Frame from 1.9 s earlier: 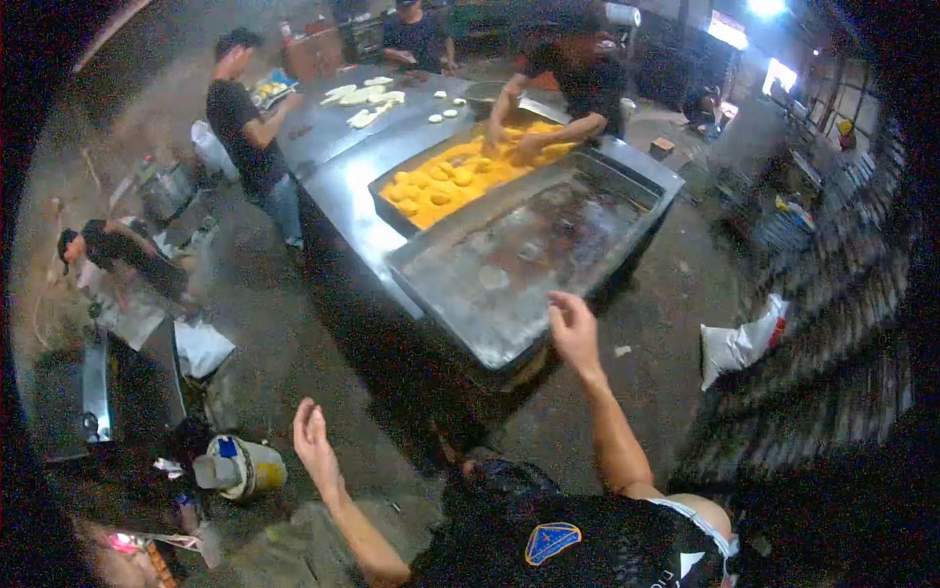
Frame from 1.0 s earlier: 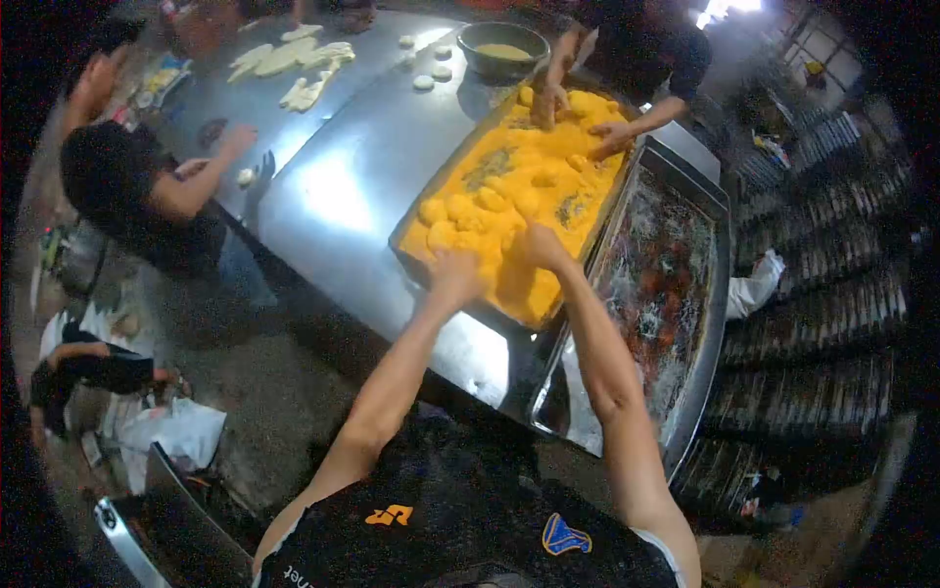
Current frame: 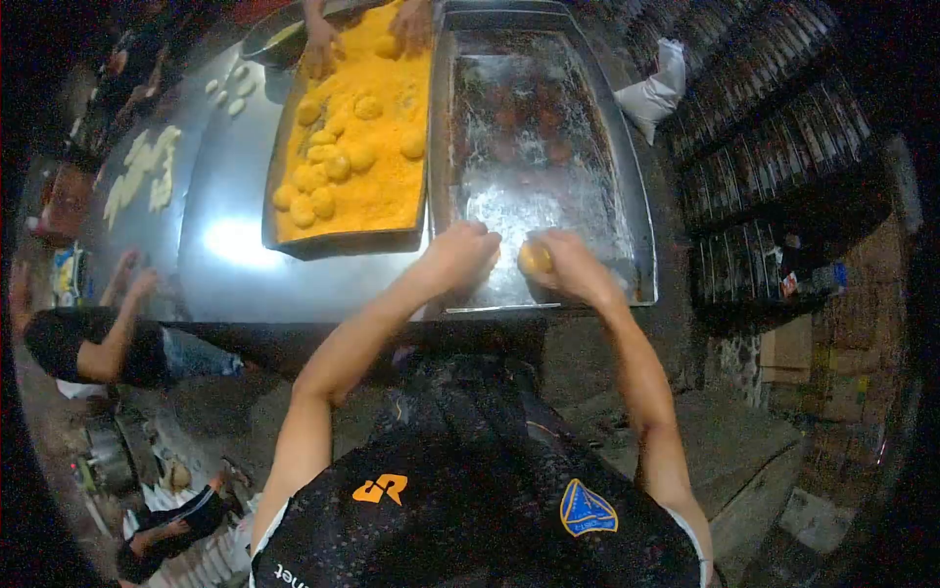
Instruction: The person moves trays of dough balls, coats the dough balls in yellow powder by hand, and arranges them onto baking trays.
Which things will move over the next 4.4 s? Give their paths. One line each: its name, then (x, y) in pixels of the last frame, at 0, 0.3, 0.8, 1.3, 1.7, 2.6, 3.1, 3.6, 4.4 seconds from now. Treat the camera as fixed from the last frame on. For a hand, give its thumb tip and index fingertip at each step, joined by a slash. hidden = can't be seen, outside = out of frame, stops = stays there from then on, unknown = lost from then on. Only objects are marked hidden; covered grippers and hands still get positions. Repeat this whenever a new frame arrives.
yellow coated dough ball: hidden hidden hidden (403, 157) (608, 262) (605, 242) (611, 249) stops
yellow coated dough ball: hidden hidden hidden (319, 203) (490, 171) stops
yellow coated dough ball: hidden hidden hidden hidden hidden hidden (368, 161) (555, 172) (544, 174)
yellow coated dough ball: hidden hidden hidden hidden hidden (406, 132) (405, 117) (595, 181) (606, 181)
left hand: (482, 269)/(491, 242) (501, 286)/(496, 262) (335, 206)/(332, 197) (332, 199)/(326, 194) (483, 167)/(485, 151) (381, 145)/(370, 145) (357, 158)/(351, 147) (561, 180)/(560, 148) (433, 129)/(426, 122)
right hand: (537, 272)/(533, 240) (536, 282)/(537, 263) (477, 228)/(482, 215) (363, 167)/(375, 147) (608, 249)/(612, 228) (565, 211)/(571, 202) (408, 142)/(411, 131) (598, 182)/(604, 163) (523, 190)/(528, 166)

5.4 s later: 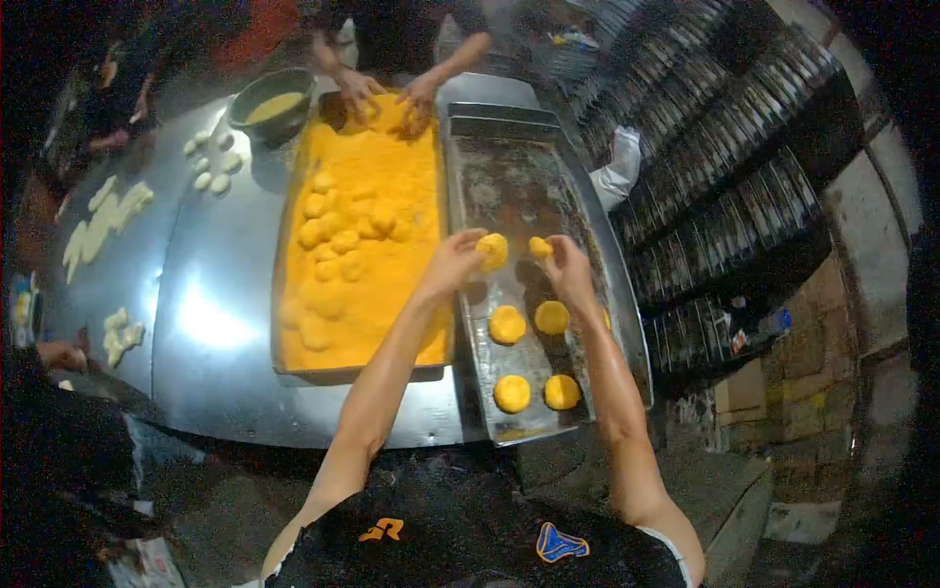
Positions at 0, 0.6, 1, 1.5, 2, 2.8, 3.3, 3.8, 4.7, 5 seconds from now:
yellow coated dough ball: hidden hidden hidden (348, 243) (522, 239) (580, 258) stops
yellow coated dough ball: hidden hidden hidden (339, 297) (420, 237) (488, 214) stops
yellow coated dough ball: hidden hidden hidden hidden hidden hidden hidden (354, 222) (536, 204) (531, 214)
yellow coated dough ball: hidden hidden hidden hidden hidden hidden hidden (446, 223) (565, 214) (565, 214)
left hand: (486, 255)/(483, 236) (508, 276)/(507, 253) (510, 278)/(508, 258) (345, 302)/(324, 296) (414, 242)/(408, 223) (440, 247)/(434, 235) (345, 274)/(338, 267) (366, 227)/(349, 216) (520, 198)/(510, 188) (481, 198)/(475, 192)
right hand: (545, 255)/(549, 243) (540, 274)/(539, 251) (530, 280)/(531, 257) (361, 264)/(349, 255) (528, 234)/(514, 235) (577, 269)/(585, 252) (452, 218)/(451, 204) (459, 205)/(451, 212) (535, 212)/(538, 202) (525, 227)/(534, 207)

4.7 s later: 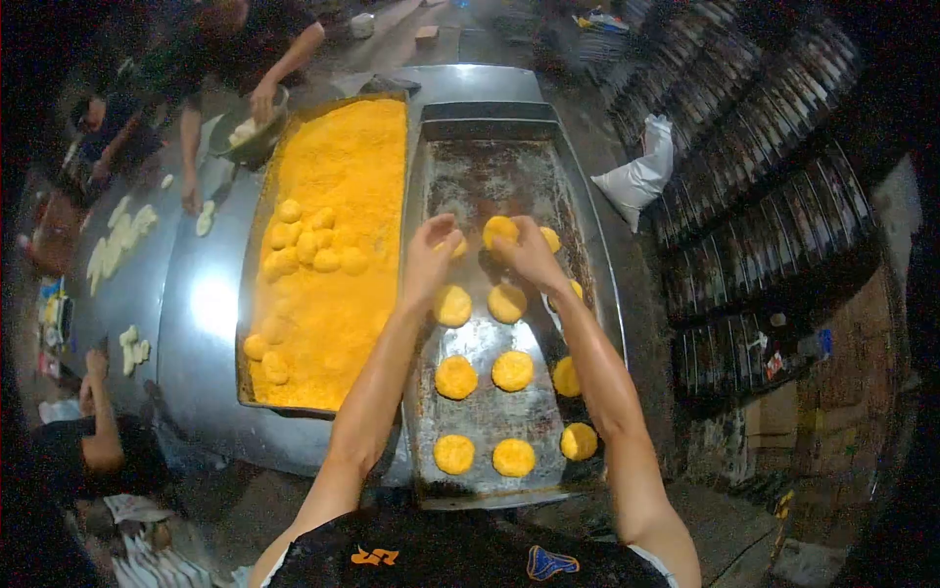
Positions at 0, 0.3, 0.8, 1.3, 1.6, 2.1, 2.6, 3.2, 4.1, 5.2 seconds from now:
yellow coated dough ball: hidden hidden hidden hidden hidden (358, 256) (455, 194) stops
yellow coated dough ball: hidden hidden hidden hidden hidden hidden hidden (369, 246) (498, 194) (498, 194)
yellow coated dough ball: hidden hidden hidden hidden hidden hidden hidden hidden (292, 245) (546, 188)
left hand: (461, 235)/(454, 220) (397, 247)/(397, 236) (296, 330)/(297, 319) (303, 350)/(305, 341) (285, 365)/(287, 357) (276, 324)/(269, 308) (282, 311)/(276, 294) (322, 246)/(332, 240) (310, 251)/(296, 235) (297, 252)/(302, 242)
right hand: (495, 244)/(504, 229) (487, 261)/(502, 233) (566, 227)/(563, 225) (539, 259)/(550, 232) (491, 260)/(504, 232) (355, 262)/(356, 253) (443, 189)/(445, 190) (384, 198)/(388, 184) (407, 196)/(408, 186) (544, 183)/(552, 174)

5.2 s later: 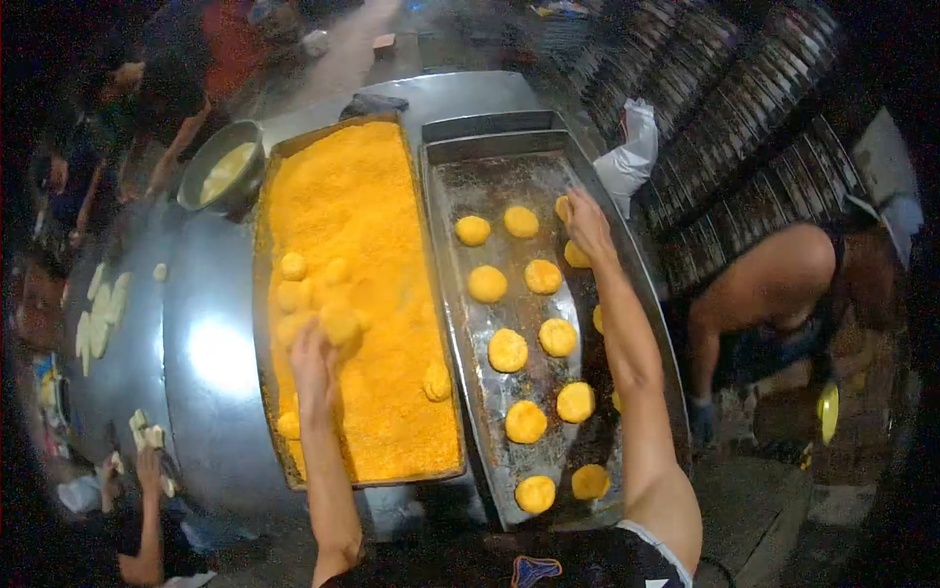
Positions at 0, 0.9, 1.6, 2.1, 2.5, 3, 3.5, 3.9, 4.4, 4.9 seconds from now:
yellow coated dough ball: (339, 326) (346, 332) (435, 234) (460, 182) stops
yellow coated dough ball: hidden hidden hidden hidden hidden (395, 215) (505, 176) stops
yellow coated dough ball: hidden hidden hidden hidden hidden hidden (338, 280) (379, 245) (404, 235) (416, 229)
left hand: (318, 332)/(318, 317) (326, 345)/(327, 326) (366, 299)/(369, 284) (297, 322)/(300, 312) (294, 313)/(289, 308) (296, 291)/(286, 282) (323, 280)/(322, 268) (358, 249)/(361, 242) (373, 254)/(367, 247) (416, 235)/(405, 227)
right hand: (568, 207)/(573, 195) (527, 228)/(532, 207) (446, 230)/(442, 216) (465, 172)/(464, 159) (362, 235)/(373, 227) (401, 206)/(400, 202) (501, 171)/(504, 161) (408, 239)/(397, 207) (441, 210)/(432, 204) (429, 239)/(426, 209)

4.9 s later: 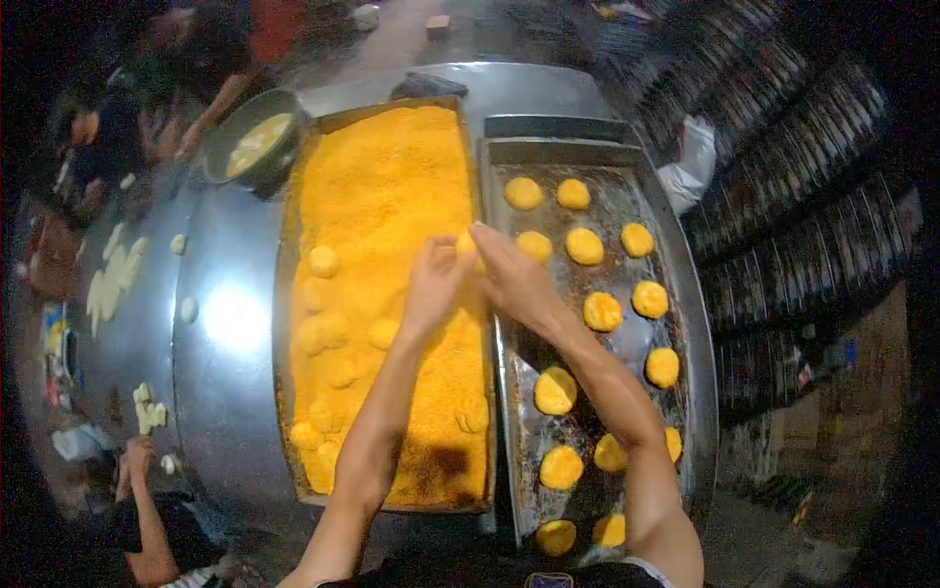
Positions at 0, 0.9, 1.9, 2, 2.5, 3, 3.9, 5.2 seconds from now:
metal baking tray: (587, 338) (587, 338) (587, 338) (587, 338) (587, 338) (587, 338) (606, 339) (603, 477)
yellow coated dough ball: (555, 537) (555, 537) (555, 537) (555, 537) (562, 531) (558, 531) (557, 529) outside
yellow coated dough ball: (609, 531) (609, 531) (609, 531) (609, 531) (609, 531) (609, 531) (609, 531) outside
yellow coated dough ball: hidden hidden (664, 504) (664, 504) (664, 504) (664, 504) (664, 504) outside
yellow coated dough ball: (560, 467) (560, 467) (560, 467) (560, 467) (560, 467) (560, 467) (560, 467) outside
yellow coated dough ball: (611, 453) (611, 453) (611, 453) (611, 453) (611, 453) (611, 453) (611, 453) outside
yellow coated dough ball: (671, 444) (671, 444) (671, 444) (671, 444) (671, 444) (671, 444) (671, 444) (659, 580)
yellow coated dough ball: (555, 390) (555, 390) (555, 390) (555, 390) (555, 390) (555, 390) (555, 390) (565, 552)
yellow coated dough ball: (606, 382) (606, 382) (606, 382) (606, 382) (606, 382) (606, 382) (606, 382) (616, 534)
yellow coated dough ball: (661, 367) (661, 367) (661, 367) (661, 367) (661, 367) (661, 367) (661, 367) (668, 517)
yellow coated dough ball: (543, 315) (543, 315) (543, 315) (543, 315) (543, 315) (543, 315) (543, 315) (556, 485)
yellow coated dough ball: (602, 310) (602, 310) (602, 310) (602, 310) (602, 310) (602, 310) (602, 310) (616, 469)
yellow coated dough ball: (649, 298) (649, 298) (649, 298) (649, 298) (649, 298) (649, 298) (649, 298) (670, 447)
yellow coated dough ball: (533, 247) (533, 247) (533, 247) (533, 247) (533, 247) (533, 247) (533, 247) (549, 412)
yellow coated dough ball: (585, 245) (585, 245) (585, 245) (585, 245) (585, 245) (585, 245) (585, 245) (605, 399)
yellow coated dough ball: (636, 238) (636, 238) (636, 238) (636, 238) (636, 238) (636, 238) (636, 238) (662, 377)
yellow coated dough ball: (523, 193) (523, 193) (523, 193) (523, 193) (523, 193) (523, 193) (523, 193) (536, 336)
yellow coated dough ball: (573, 193) (573, 193) (573, 193) (573, 193) (573, 193) (573, 193) (573, 193) (594, 330)
yellow coated dough ball: (468, 247) (626, 193) (626, 193) (626, 193) (626, 193) (626, 193) (626, 193) (654, 317)
left hand: (470, 257)/(456, 243) (369, 340)/(368, 325) (354, 448)/(356, 427) (376, 463)/(378, 440) (564, 575)/(577, 542) (558, 581)/(548, 550) (517, 547)/(495, 535) (518, 529)/(511, 508)
right hand: (486, 266)/(486, 229) (616, 223)/(625, 204) (653, 377)/(662, 350) (662, 396)/(668, 364) (652, 495)/(675, 466) unknown

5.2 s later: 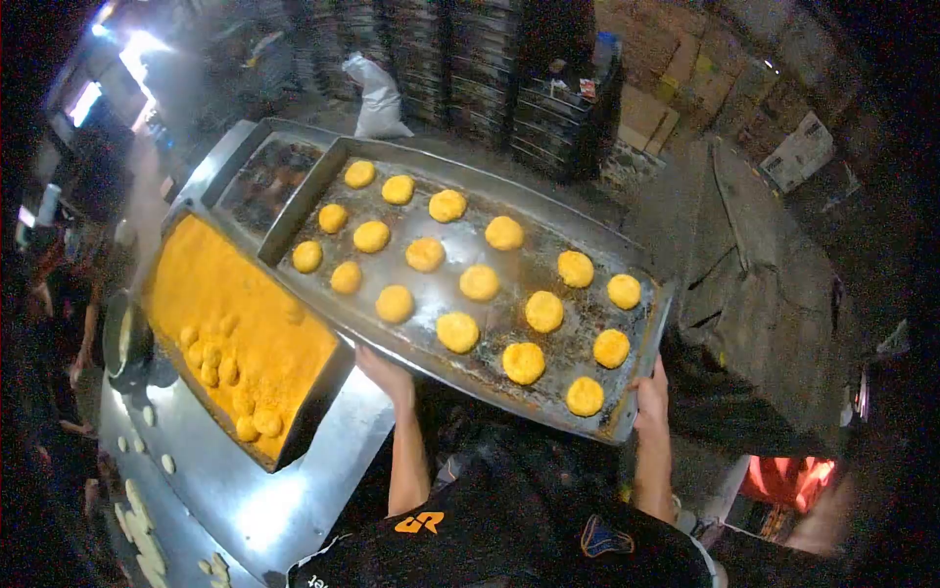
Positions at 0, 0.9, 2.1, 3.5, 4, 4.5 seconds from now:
metal baking tray: (463, 279) (460, 279) (469, 307) (505, 267) (520, 221) (520, 226)
yellow coated dough ball: (585, 395) (595, 358) (602, 417) (560, 367) (581, 291) (576, 293)
yellow coated dough ball: (609, 348) (615, 311) (630, 364) (593, 338) (604, 272) (596, 270)
yellow coated dough ball: (623, 291) (618, 258) (637, 302) (615, 304) (617, 247) (610, 247)
yellow coated dough ball: (523, 362) (532, 340) (535, 390) (522, 324) (547, 261) (544, 262)
yellow coated dough ball: (543, 310) (543, 290) (552, 335) (548, 295) (566, 242) (560, 243)
yellow coated dough ball: (574, 268) (568, 243) (583, 283) (582, 277) (590, 229) (582, 229)
yellow coated dough ball: (457, 331) (457, 324) (462, 363) (483, 289) (514, 236) (510, 239)
yellow coated dough ball: (479, 282) (471, 271) (478, 307) (510, 265) (534, 218) (529, 221)
yellow coated dough ball: (504, 232) (487, 217) (500, 250) (538, 242) (553, 200) (547, 203)
yellow coated dough ball: (394, 303) (384, 305) (390, 337) (449, 258) (482, 213) (479, 217)
yellow coated dough ball: (425, 254) (405, 249) (415, 281) (480, 239) (507, 197) (500, 200)
yellow coated dough ball: (446, 206) (421, 194) (435, 222) (506, 216) (526, 178) (521, 179)
yellow coated dough ball: (347, 276) (328, 284) (334, 311) (422, 233) (457, 194) (454, 198)
yellow coated dough ball: (372, 235) (343, 237) (354, 263) (451, 216) (478, 180) (472, 180)
yellow coated dough ball: (397, 188) (364, 181) (379, 208) (478, 197) (499, 163) (494, 163)
yellow coated dough ball: (307, 256) (278, 266) (289, 289) (400, 211) (434, 176) (431, 181)
yellow coated dough ball: (332, 218) (297, 221) (311, 246) (426, 198) (455, 164) (451, 166)
yellow coated dough ball: (358, 173) (322, 169) (339, 194) (456, 179) (478, 147) (473, 147)
left hand: (382, 343)/(361, 335) (418, 350)/(425, 350) (409, 393)/(422, 391) (443, 279)/(448, 286) (492, 221)/(494, 227) (476, 261)/(477, 266)
right hand: (630, 381)/(642, 344) (632, 342)/(646, 315) (659, 398)/(660, 375) (608, 369)/(614, 360) (612, 286)/(614, 288) (604, 278)/(607, 282)

